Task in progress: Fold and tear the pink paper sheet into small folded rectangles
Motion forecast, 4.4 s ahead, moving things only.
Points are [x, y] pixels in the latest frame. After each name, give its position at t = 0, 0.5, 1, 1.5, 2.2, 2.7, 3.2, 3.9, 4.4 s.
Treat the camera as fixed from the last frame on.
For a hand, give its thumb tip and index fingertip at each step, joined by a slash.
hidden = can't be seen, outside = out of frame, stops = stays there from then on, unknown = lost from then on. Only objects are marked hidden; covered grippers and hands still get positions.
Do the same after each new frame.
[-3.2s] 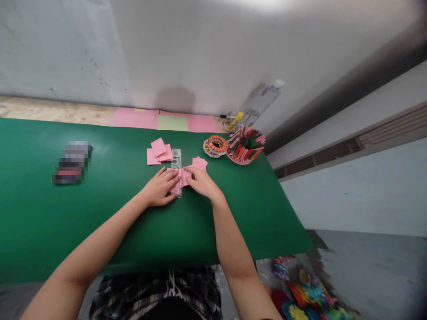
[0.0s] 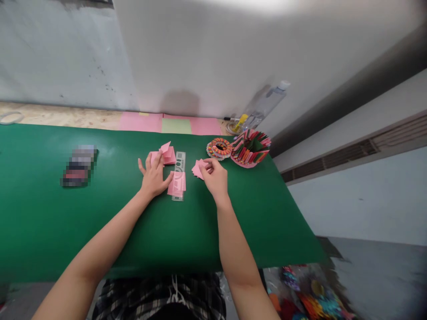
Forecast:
folded pink paper: [165, 148] [190, 159] [201, 169] [193, 188] [184, 176] [186, 175] stops
left hand: [173, 173]/[166, 152] [181, 195]/[187, 170] [179, 204]/[184, 180] [178, 191]/[183, 174] [180, 196]/[183, 179] [181, 201]/[186, 182] [180, 198]/[186, 180] stops
right hand: [201, 165]/[202, 162] [195, 166]/[202, 154] [201, 171]/[206, 171] [195, 184]/[200, 183] [187, 181]/[183, 176] [186, 180]/[182, 172] [190, 176]/[186, 171] [191, 175]/[187, 170] [193, 174]/[189, 174]

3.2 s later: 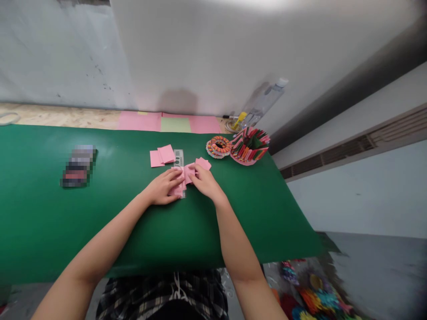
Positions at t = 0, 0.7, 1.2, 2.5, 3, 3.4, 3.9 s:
folded pink paper: [187, 174] [188, 175] [188, 175] [186, 181] [195, 185] [202, 166] [205, 165]
left hand: [180, 197]/[186, 178] [181, 196]/[186, 176] [181, 196]/[185, 176] [182, 194]/[185, 177] [183, 195]/[185, 177] [182, 195]/[186, 177] [177, 176]/[176, 161]
right hand: [190, 174]/[186, 169] [191, 173]/[187, 168] [193, 172]/[189, 172] [193, 183]/[189, 180] [203, 185]/[206, 172] [207, 166]/[210, 153] [207, 169]/[212, 155]

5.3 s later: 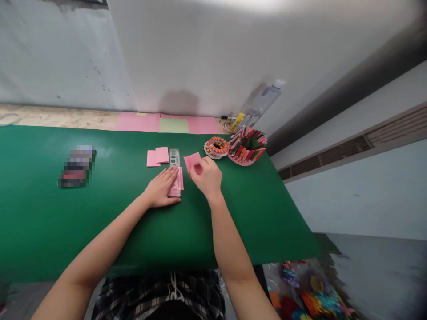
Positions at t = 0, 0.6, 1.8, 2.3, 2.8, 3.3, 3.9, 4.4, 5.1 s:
folded pink paper: [193, 163] [189, 179] [185, 174] [183, 172] [182, 173] [182, 173] [185, 173] [184, 174] [186, 178]
left hand: [180, 199]/[179, 170] [176, 188]/[177, 168] [182, 195]/[181, 174] [182, 196]/[181, 175] [177, 193]/[180, 175] stops
right hand: [194, 166]/[194, 167] [191, 172]/[195, 177] [191, 174]/[188, 170] [182, 174]/[181, 173] [186, 170]/[181, 165] [187, 174]/[181, 166] [191, 169]/[185, 168] [192, 172]/[186, 171] [190, 181]/[185, 176]

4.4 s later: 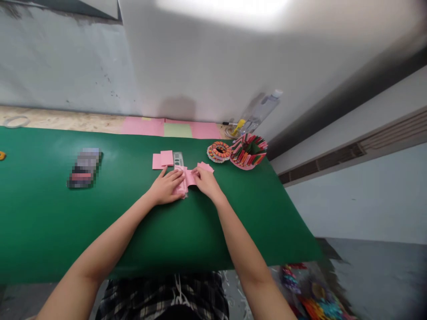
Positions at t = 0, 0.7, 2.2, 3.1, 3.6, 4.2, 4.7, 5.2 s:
folded pink paper: [189, 177] [191, 181] [211, 171] stops
folded pink paper: [167, 158] [167, 158] [167, 158] [189, 165] [200, 168] [199, 186] [189, 186] [189, 178]
left hand: [184, 194]/[186, 177] [185, 195]/[187, 177] [176, 176]/[173, 164] [184, 195]/[186, 169] [182, 198]/[185, 175] [181, 190]/[182, 172] [181, 185]/[183, 169] [182, 194]/[185, 180]
right hand: [197, 175]/[190, 174] [195, 184]/[190, 179] [208, 172]/[210, 163] [194, 168]/[193, 160] [202, 166]/[205, 165] [196, 186]/[204, 182] [191, 184]/[193, 182] [191, 180]/[186, 170]

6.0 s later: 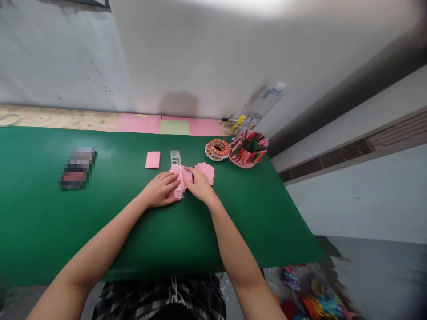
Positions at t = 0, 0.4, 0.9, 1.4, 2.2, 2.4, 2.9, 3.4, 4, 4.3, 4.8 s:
folded pink paper: [186, 178] [186, 178] [187, 179] [186, 181] [187, 184] [190, 189] [206, 169] [207, 174] stops
folded pink paper: [153, 160] [153, 160] [153, 160] [153, 160] [153, 160] [153, 160] [153, 160] [153, 160] [163, 160] [177, 164] [194, 166]
left hand: [179, 198]/[181, 182] [180, 197]/[182, 182] [180, 197]/[183, 179] [181, 196]/[183, 180] [181, 196]/[183, 179] [181, 196]/[183, 179] [180, 195]/[183, 179] [172, 184]/[175, 173] [162, 175]/[164, 162] [168, 182]/[175, 168] [178, 192]/[182, 170]
right hand: [188, 180]/[183, 168] [188, 180]/[183, 168] [193, 174]/[187, 173] [191, 179]/[186, 178] [192, 185]/[187, 183] [194, 190]/[190, 188] [213, 169]/[212, 166] [212, 167]/[224, 157] [196, 166]/[201, 157] [177, 173]/[179, 175] [196, 170]/[192, 164]

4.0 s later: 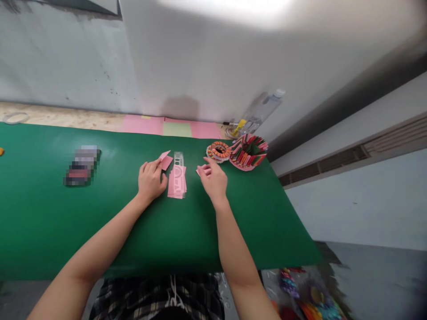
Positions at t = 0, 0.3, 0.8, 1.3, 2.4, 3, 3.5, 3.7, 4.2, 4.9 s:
folded pink paper: [165, 160] [179, 164] [195, 167] [205, 166] [186, 182] [185, 179] [186, 179] [186, 179] stops
left hand: [164, 175]/[166, 162] [169, 181]/[177, 168] [179, 192]/[184, 170] [179, 189]/[181, 174] [177, 189]/[178, 170] [179, 197]/[182, 178] stops
right hand: [198, 167]/[202, 158] [179, 173]/[180, 175] [197, 170]/[194, 165] [205, 165]/[209, 166] [187, 183]/[184, 180] [185, 179]/[181, 170] [189, 175]/[183, 170] [191, 175]/[186, 171] [191, 174]/[189, 173] [194, 178]/[190, 177]

